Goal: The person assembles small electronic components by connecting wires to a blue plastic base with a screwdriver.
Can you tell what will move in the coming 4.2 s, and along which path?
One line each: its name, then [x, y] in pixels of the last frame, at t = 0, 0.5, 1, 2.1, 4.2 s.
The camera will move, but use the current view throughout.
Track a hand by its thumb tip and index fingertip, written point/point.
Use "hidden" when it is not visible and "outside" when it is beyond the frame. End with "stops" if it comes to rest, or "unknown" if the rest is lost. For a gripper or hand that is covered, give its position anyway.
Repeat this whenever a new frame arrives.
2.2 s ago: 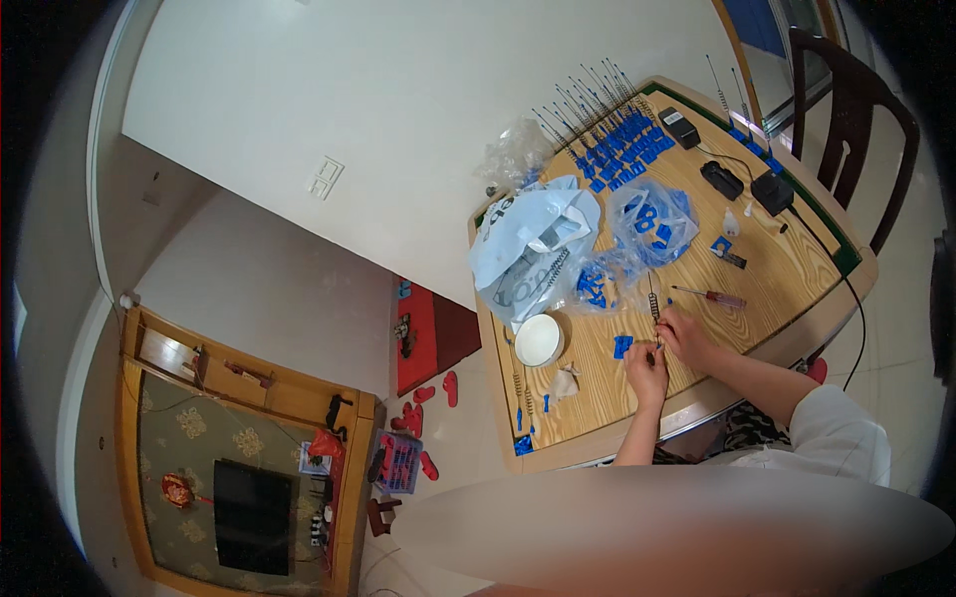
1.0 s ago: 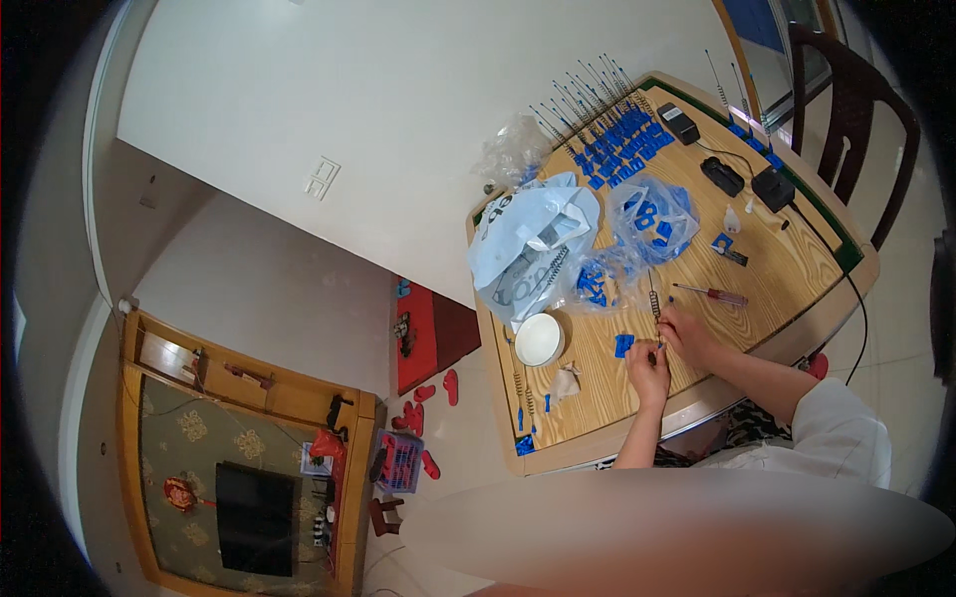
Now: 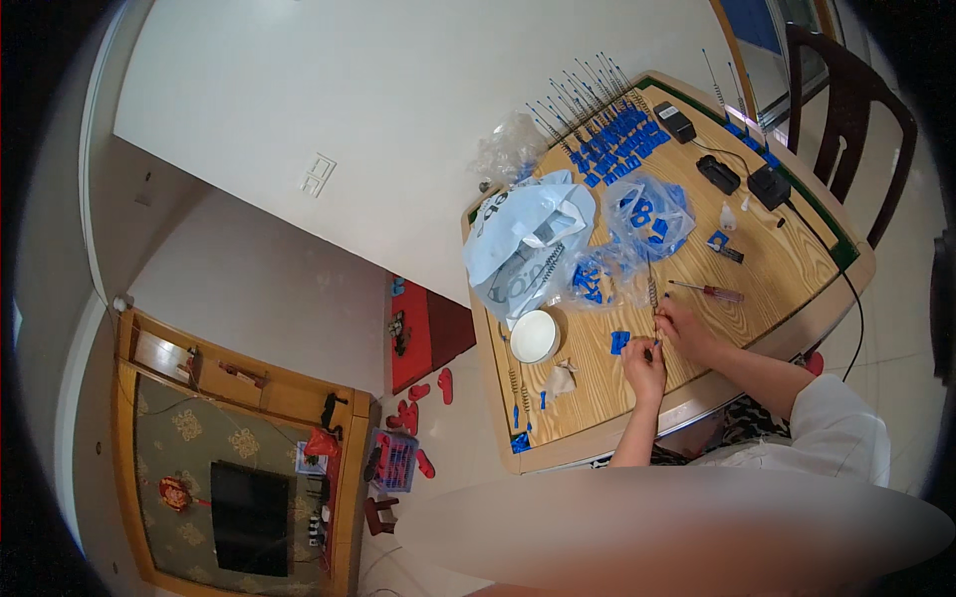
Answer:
coiled metal antenna wire: [653, 294] [649, 306] stops

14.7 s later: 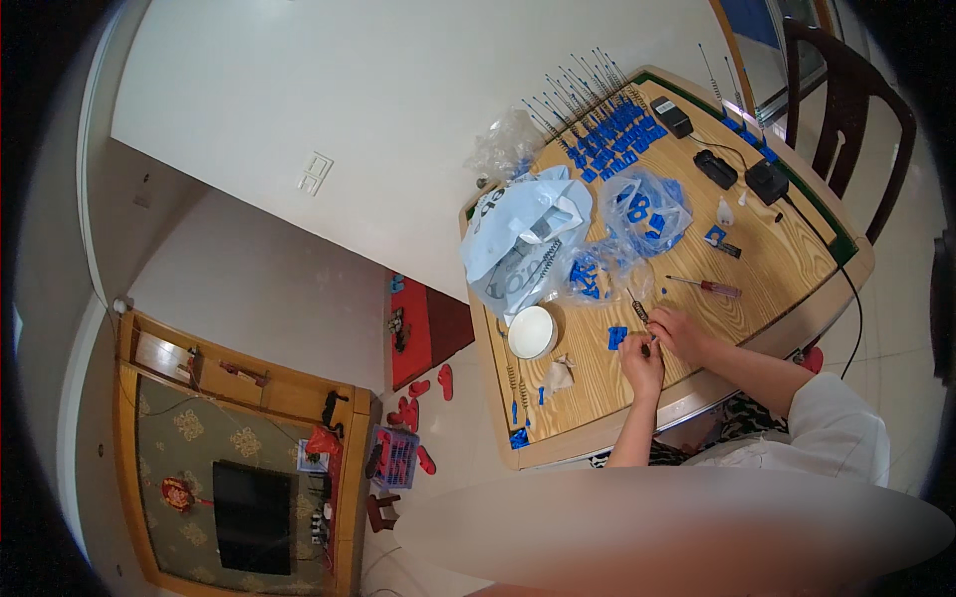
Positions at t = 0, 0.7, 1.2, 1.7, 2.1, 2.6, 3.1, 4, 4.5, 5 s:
coiled metal antenna wire: [641, 312] [641, 312] [640, 311] [652, 294] [645, 304] [643, 308] [605, 329] [557, 326] [547, 336] [562, 351]
small blue plastic tip cap: hidden hidden hidden [651, 332] [649, 334] [649, 332] [601, 348] [582, 358] [575, 367] [567, 370]
left hand: [655, 340]/[649, 342] [655, 341]/[650, 341] [656, 339]/[650, 341] [653, 335]/[647, 339] [651, 333]/[646, 338] [650, 332]/[644, 337] [605, 347]/[600, 352] [586, 355]/[579, 363] [581, 363]/[571, 375] [571, 364]/[563, 374]
right hand: [654, 328]/[655, 323] [652, 328]/[655, 323] [653, 328]/[655, 322] [654, 321]/[657, 316] [648, 320]/[653, 317] [648, 323]/[654, 317] [607, 345]/[601, 340] [568, 351]/[554, 342] [562, 363]/[541, 350] [572, 369]/[544, 350]

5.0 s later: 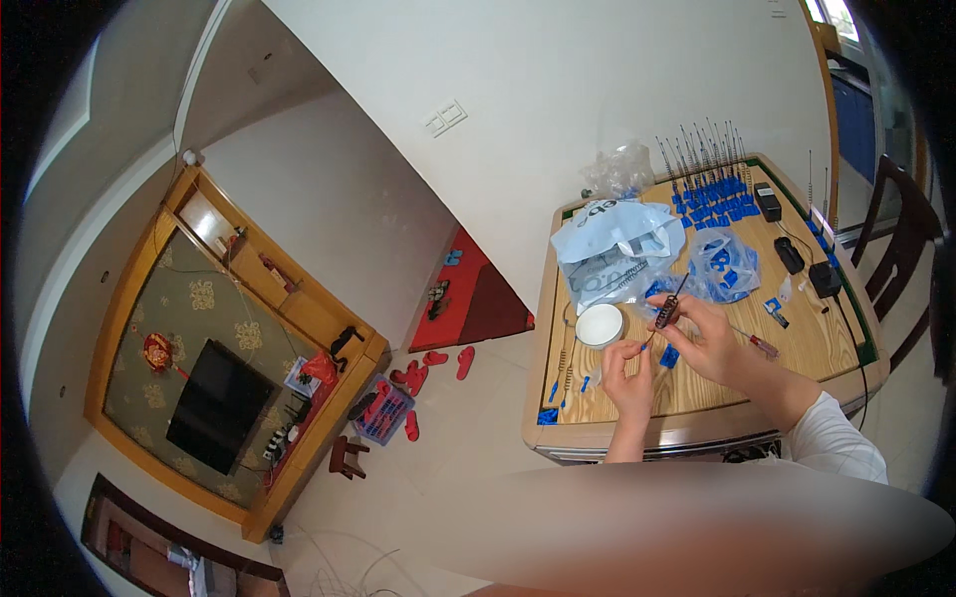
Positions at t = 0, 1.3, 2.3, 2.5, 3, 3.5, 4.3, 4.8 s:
coiled metal antenna wire: [666, 312] [695, 363] [674, 325] [648, 332] [613, 341] [621, 333] [649, 302] [637, 317]
small blue plastic tip cap: [642, 348] [639, 357] [637, 358] [625, 362] [624, 363] [622, 363] [634, 357] [644, 360]
left hand: [646, 345]/[639, 350] [639, 357]/[635, 360] [640, 358]/[635, 362] [628, 360]/[624, 365] [625, 365]/[620, 369] [626, 364]/[622, 370] [634, 357]/[628, 362] [646, 360]/[642, 363]
right hand: [666, 331]/[655, 304] [671, 371]/[669, 356] [665, 338]/[657, 332] [642, 344]/[636, 335] [619, 353]/[617, 339] [621, 348]/[624, 338] [644, 333]/[633, 329] [647, 343]/[647, 346]

